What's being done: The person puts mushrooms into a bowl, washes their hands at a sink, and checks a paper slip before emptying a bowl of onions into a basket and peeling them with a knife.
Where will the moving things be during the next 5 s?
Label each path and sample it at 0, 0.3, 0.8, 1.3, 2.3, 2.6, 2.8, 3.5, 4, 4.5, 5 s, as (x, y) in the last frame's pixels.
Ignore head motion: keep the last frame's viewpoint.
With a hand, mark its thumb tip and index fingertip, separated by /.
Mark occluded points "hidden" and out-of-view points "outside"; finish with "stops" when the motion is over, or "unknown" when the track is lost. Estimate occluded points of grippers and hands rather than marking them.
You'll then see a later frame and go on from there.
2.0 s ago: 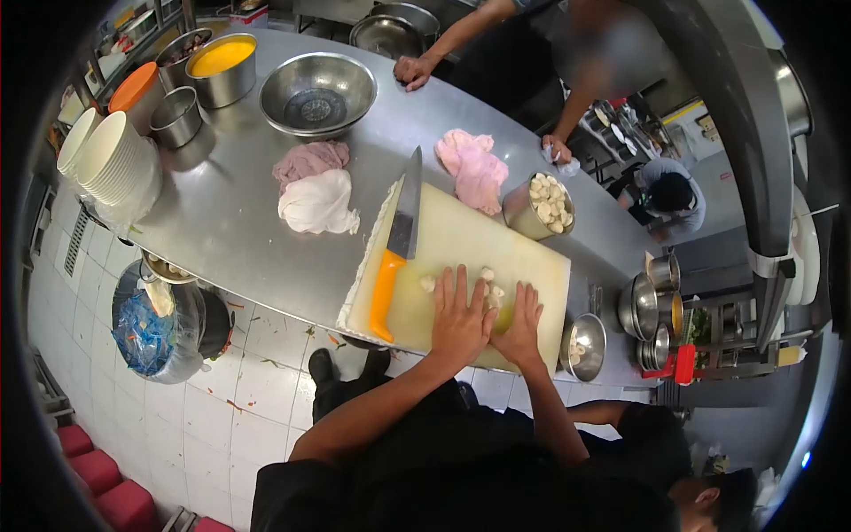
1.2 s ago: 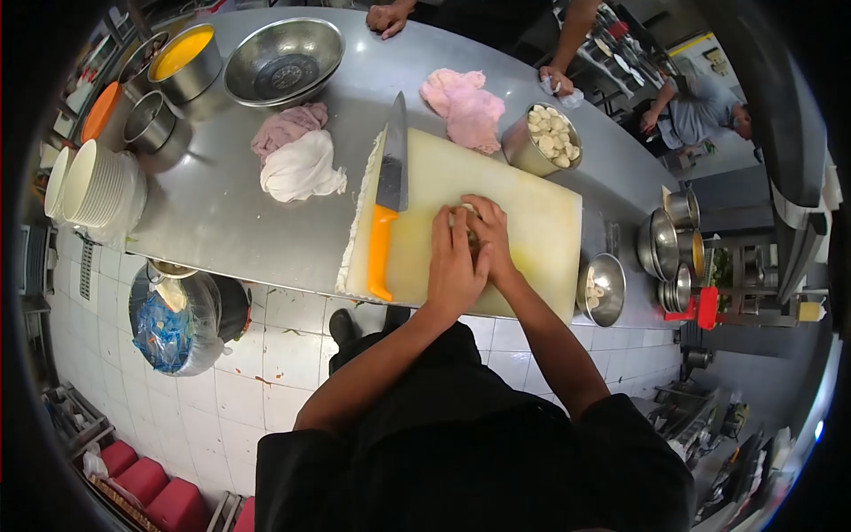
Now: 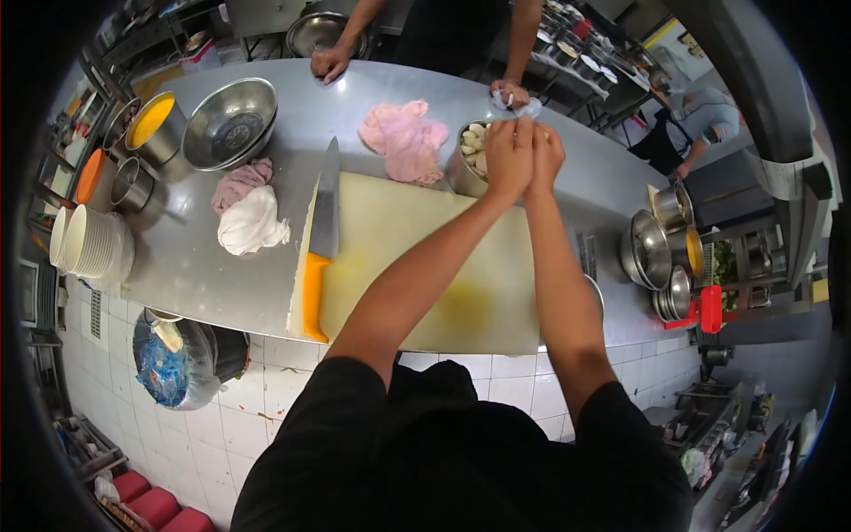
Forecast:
small steel mixing bowl: (596, 299) (596, 299) (596, 299) (596, 299) (589, 320) (590, 318) (593, 321) (579, 295) (575, 275) stops
handful of mushroom pieces: (563, 317) (563, 317) (563, 317) (563, 317) (575, 308) (574, 315) (589, 325) (564, 307) (561, 291) (545, 231) (519, 154)
handful of mushroom pieces: hidden hidden hidden hidden hidden hidden hidden hidden (560, 305) (563, 286) (551, 279)
left hand: (529, 121)/(525, 128) (525, 142)/(515, 133) (438, 236)/(443, 227) (476, 167)/(475, 163) (554, 174)/(558, 139) (573, 304)/(586, 288) (587, 336)/(598, 319) (578, 326)/(575, 322) (577, 300)/(570, 296) (581, 174)/(572, 172) (551, 153)/(547, 138)
right hand: (531, 125)/(526, 125) (499, 142)/(506, 138) (543, 134)/(538, 133) (580, 327)/(587, 319) (556, 326)/(574, 301) (577, 319)/(594, 297) (610, 346)/(629, 342) (588, 322)/(577, 319) (591, 301)/(579, 301) (559, 295)/(579, 274) (549, 289)/(555, 281)

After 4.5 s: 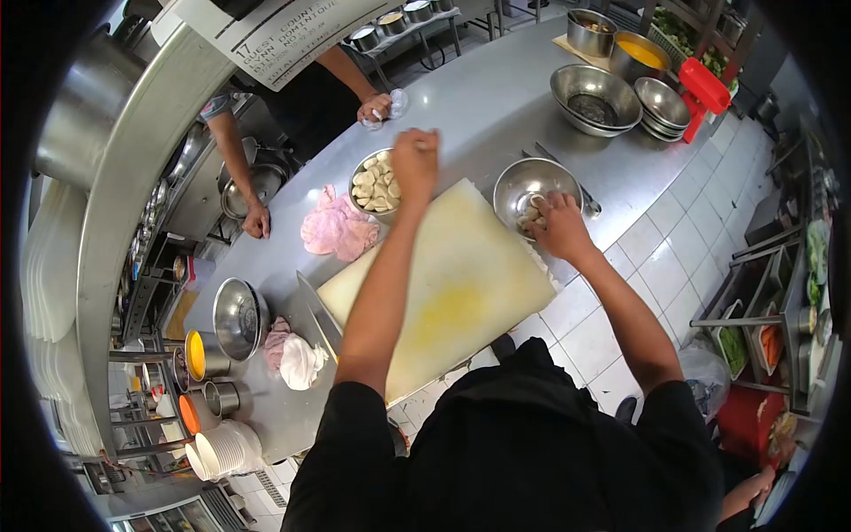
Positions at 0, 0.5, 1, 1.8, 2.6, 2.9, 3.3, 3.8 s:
handful of mushroom pieces: (467, 195) (383, 174) hidden hidden hidden hidden hidden hidden
handful of mushroom pieces: (533, 215) (524, 215) (528, 223) (529, 201) (375, 177) hidden hidden hidden
left hand: (435, 133)/(429, 139) (402, 145)/(388, 139) (526, 224)/(515, 218) (523, 189)/(492, 171) (353, 162)/(365, 157) (367, 160)/(364, 152) (393, 160)/(385, 148) (484, 189)/(485, 179)
right hand: (532, 229)/(535, 195) (524, 228)/(527, 216) (514, 215)/(516, 219) (512, 175)/(505, 180) (369, 198)/(359, 170) (458, 161)/(447, 139) (527, 178)/(514, 170) (505, 207)/(509, 202)

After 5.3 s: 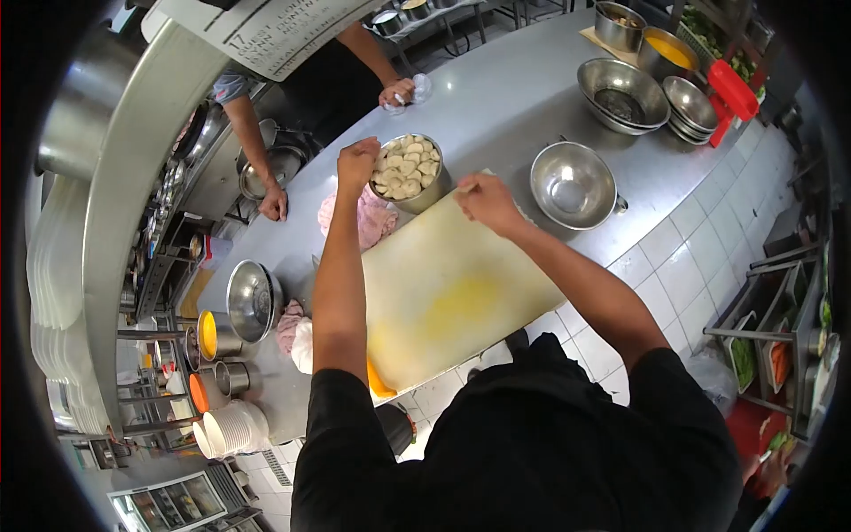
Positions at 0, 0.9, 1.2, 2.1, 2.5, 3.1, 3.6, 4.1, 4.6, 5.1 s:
steel pot of mushrooms: (410, 173) (419, 183) (544, 342) (798, 300) (815, 244) (817, 180) hidden hidden hidden hidden
left hand: (375, 144)/(375, 141) (380, 133)/(375, 137) (555, 305)/(544, 252) (796, 304)/(799, 273) (821, 236)/(818, 221) (812, 148)/(806, 151) (785, 98)/(778, 100) (786, 97)/(777, 97) (790, 109)/(782, 109) (786, 108)/(779, 110)
right hand: (458, 198)/(461, 195) (446, 179)/(453, 177) (560, 314)/(568, 321) (791, 313)/(793, 311) (808, 271)/(809, 269) (823, 200)/(824, 200) unknown

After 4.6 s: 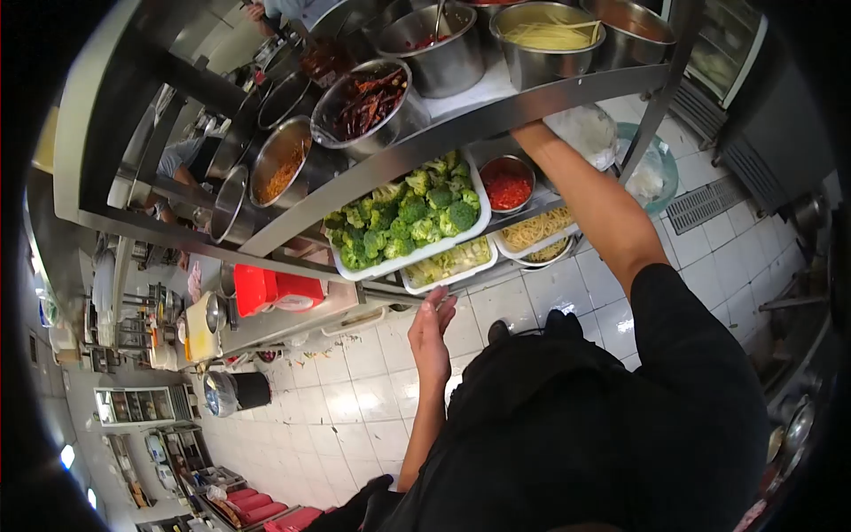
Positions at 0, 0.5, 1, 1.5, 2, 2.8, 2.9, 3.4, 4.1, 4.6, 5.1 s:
left hand: (423, 303)/(439, 290) (418, 298)/(438, 288) (395, 293)/(416, 284) (483, 283)/(500, 278) (727, 229)/(721, 235) unknown
right hand: (528, 76)/(509, 76) (488, 104)/(495, 100) (477, 123)/(484, 115) (522, 124)/(514, 121) (799, 259)/(795, 253) unknown

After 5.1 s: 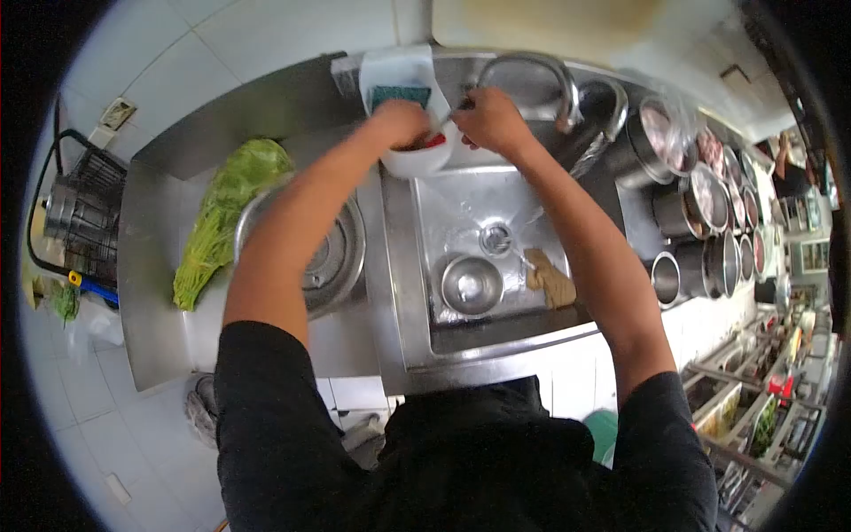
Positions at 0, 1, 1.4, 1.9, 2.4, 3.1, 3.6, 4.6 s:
metal spoon: (445, 122) (544, 205) hidden hidden hidden hidden hidden (485, 280)
left hand: (409, 131)/(413, 130) (551, 218)/(551, 216) (557, 217)/(552, 216) (528, 203)/(536, 198) (511, 187)/(524, 186) (549, 199)/(551, 204) (566, 163)/(568, 161) (487, 254)/(491, 247)
right hand: (454, 108)/(464, 111) (532, 195)/(525, 186) (543, 201)/(546, 198) (558, 208)/(560, 206) (553, 180)/(552, 182) (558, 157)/(555, 155) (559, 160)/(557, 155) (569, 106)/(561, 102)

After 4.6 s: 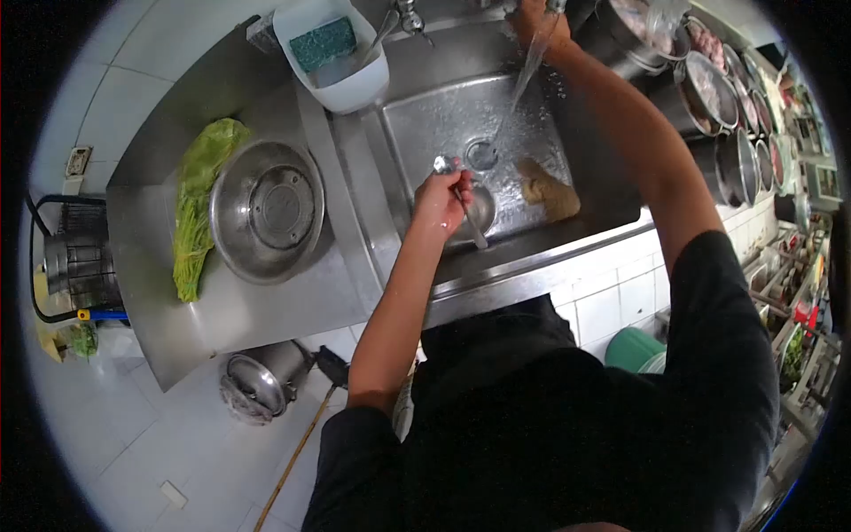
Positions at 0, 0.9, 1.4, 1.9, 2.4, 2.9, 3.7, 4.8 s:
metal spoon: (459, 199) (601, 245) (707, 337) (729, 333) hidden hidden hidden hidden
left hand: (455, 171)/(458, 163) (598, 211)/(597, 205) (720, 272)/(708, 267) (666, 231)/(660, 234) (766, 264)/(763, 258) (739, 214)/(737, 214) (799, 236)/(799, 237) (814, 227)/(813, 226)
right hand: outside (626, 292)/(609, 294) (696, 361)/(691, 360) (727, 344)/(722, 346) (780, 378)/(779, 378) (794, 359)/(793, 362) (798, 282)/(797, 281) (820, 258)/(819, 257)

